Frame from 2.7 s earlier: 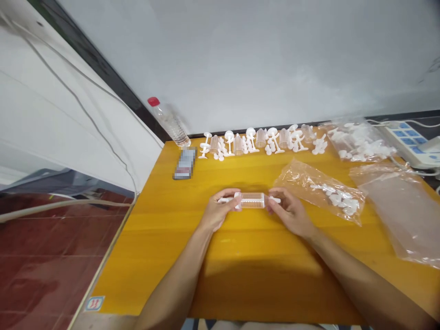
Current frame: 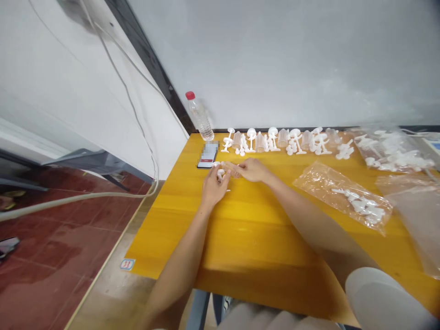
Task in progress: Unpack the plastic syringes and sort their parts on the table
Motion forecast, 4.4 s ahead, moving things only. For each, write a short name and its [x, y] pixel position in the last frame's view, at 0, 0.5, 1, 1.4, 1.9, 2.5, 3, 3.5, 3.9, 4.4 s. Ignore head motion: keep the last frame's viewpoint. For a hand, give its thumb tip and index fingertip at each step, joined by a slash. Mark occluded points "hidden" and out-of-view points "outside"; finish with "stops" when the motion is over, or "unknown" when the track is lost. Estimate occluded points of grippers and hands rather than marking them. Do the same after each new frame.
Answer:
clear plastic bag: [344, 196] [344, 196] [344, 196] [344, 196] [344, 196] [303, 194] [299, 198] [309, 197] [316, 198] [316, 204]
left hand: [230, 172]/[223, 165] [233, 176]/[232, 164] [226, 175]/[229, 166] [224, 179]/[228, 162] [271, 182]/[276, 173] [279, 192]/[276, 190] [283, 205]/[284, 200] [282, 204]/[280, 196] [283, 205]/[285, 197] [292, 216]/[305, 206]
right hand: [233, 166]/[243, 178] [242, 167]/[238, 166] [241, 162]/[237, 156] [240, 162]/[236, 155] [311, 192]/[311, 180] [336, 194]/[333, 182] [328, 192]/[327, 182] [350, 185]/[351, 177] [357, 187]/[357, 180] [348, 189]/[344, 182]

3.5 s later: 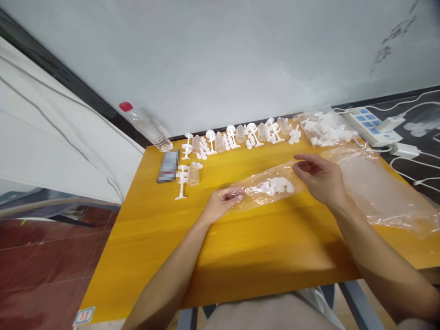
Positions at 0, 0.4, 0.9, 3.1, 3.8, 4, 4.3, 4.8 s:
clear plastic bag: [267, 186] [273, 185] [275, 190] hidden hidden hidden hidden hidden
long white nozzle: hidden hidden hidden [240, 206] [240, 206] [233, 207] [216, 196] [195, 163]
short white nozzle: hidden hidden hidden hidden [263, 200] [264, 189] [260, 188] [207, 169]
left hand: [245, 199]/[244, 191] [246, 200]/[247, 191] [255, 207]/[264, 195] [247, 211]/[255, 198] [234, 214]/[239, 204] [233, 217]/[239, 211] [221, 206]/[223, 203] [203, 170]/[203, 170]
right hand: [293, 168]/[295, 160] [301, 168]/[301, 161] [297, 170]/[294, 165] [330, 196]/[329, 187] [268, 202]/[263, 201] [267, 193]/[261, 192] [261, 188]/[255, 187] [209, 170]/[203, 167]

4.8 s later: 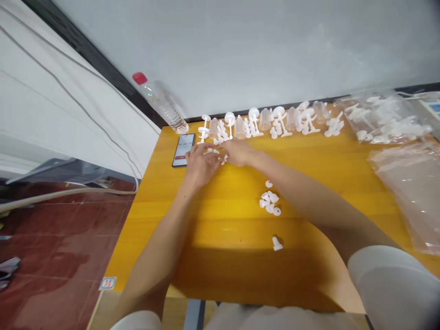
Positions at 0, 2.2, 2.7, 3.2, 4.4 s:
short white nozzle: hidden [263, 203] [229, 183] [223, 173] hidden
short white nozzle: hidden [273, 198] [267, 187] [261, 177] hidden
left hand: [220, 159]/[220, 159] [261, 207]/[265, 204] [229, 184]/[231, 180] [227, 175]/[223, 169] [247, 159]/[249, 155]
right hand: [227, 159]/[221, 156] [243, 167]/[248, 175] unknown

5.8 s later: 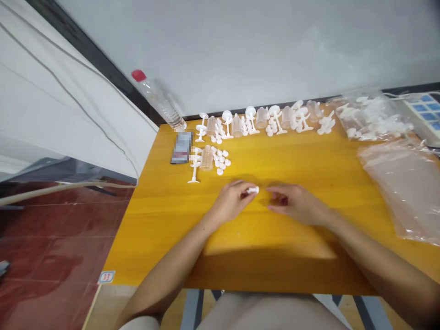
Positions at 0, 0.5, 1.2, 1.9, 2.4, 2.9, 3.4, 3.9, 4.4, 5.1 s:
short white nozzle: [253, 190] [235, 179] [225, 170] hidden hidden hidden hidden hidden hidden hidden
short white nozzle: [255, 185] [243, 169] [228, 157] hidden hidden hidden hidden hidden hidden hidden
clear plastic bag: hidden hidden hidden [370, 111] [373, 112] [294, 194] [317, 210] [304, 198] [301, 197] [312, 218]
clear syringe barrel: hidden hidden hidden hidden hidden [305, 210] [304, 209] [296, 199] [297, 199] [239, 189]
white syringe plunger: hidden hidden hidden hidden hidden [278, 190] [283, 194] [276, 196] [276, 195] [208, 194]
left hand: [258, 195]/[260, 193] [233, 184]/[240, 177] [226, 171]/[227, 165] [275, 204]/[277, 201] [275, 204]/[277, 199] [256, 180]/[247, 164] [264, 189]/[262, 183] [259, 200]/[255, 197] [267, 199]/[269, 189] [180, 200]/[184, 197]
right hand: [268, 203]/[263, 193] [248, 173]/[246, 171] [230, 159]/[226, 153] [379, 103]/[400, 101] [413, 88]/[420, 91] [304, 183]/[288, 191] [339, 185]/[306, 205] [382, 198]/[353, 199] [317, 208]/[310, 191] [339, 225]/[333, 209]

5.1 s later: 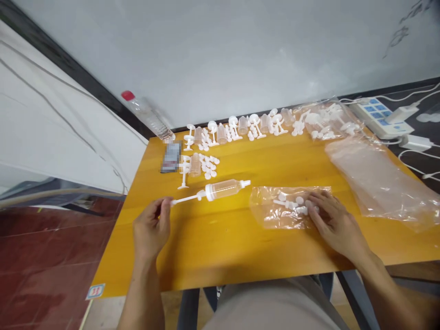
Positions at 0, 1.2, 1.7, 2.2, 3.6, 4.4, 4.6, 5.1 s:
clear plastic bag: [289, 207] [280, 204] stops
clear syringe barrel: [225, 189] [245, 171] [241, 168] [233, 166] [225, 155] [230, 152] [228, 152] [225, 154]
white syringe plunger: [195, 196] [232, 180] [229, 178] [219, 177] [214, 169] [222, 164] [219, 163] [217, 163]
short white nozzle: [245, 183] [268, 175] [267, 168] [272, 161] hidden hidden hidden hidden
left hand: [169, 202]/[173, 201] [242, 183]/[236, 176] [235, 176]/[235, 175] [222, 170]/[227, 173] [215, 158]/[211, 163] [225, 147]/[221, 154] [224, 149]/[220, 153] [220, 151]/[218, 152]
right hand: [312, 210]/[308, 198] [265, 163]/[280, 181] [265, 167]/[272, 180] [264, 163]/[266, 160] [222, 155]/[234, 158] [229, 146]/[238, 152] stops

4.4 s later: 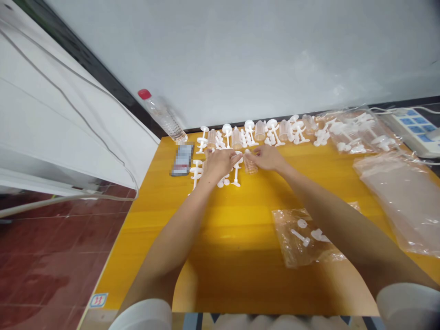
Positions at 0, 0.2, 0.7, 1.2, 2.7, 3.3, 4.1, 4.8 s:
clear plastic bag: [311, 236] [311, 236] [311, 236] [311, 236] [295, 223] [303, 224] stops
clear syringe barrel: [250, 162] [248, 162] [244, 164] [265, 166] [265, 166] [265, 166] [265, 166] [250, 161]
white syringe plunger: [236, 171] [234, 171] [232, 170] [232, 181] stops
long white nozzle: [300, 237] [300, 237] [300, 237] [300, 237] [277, 223] [257, 166] [255, 160] [254, 156]
left hand: [241, 154]/[235, 160] [240, 157]/[234, 160] [236, 158]/[234, 158] [271, 228]/[272, 230] [281, 227]/[281, 217] [250, 168]/[249, 166] [258, 163]/[256, 156] [246, 169]/[245, 155]
right hand: [245, 154]/[255, 160] [246, 154]/[254, 161] [246, 154]/[251, 161] [311, 185]/[314, 171] [315, 215]/[317, 204] [284, 167]/[281, 157] [261, 159]/[254, 157] [259, 161]/[256, 160]

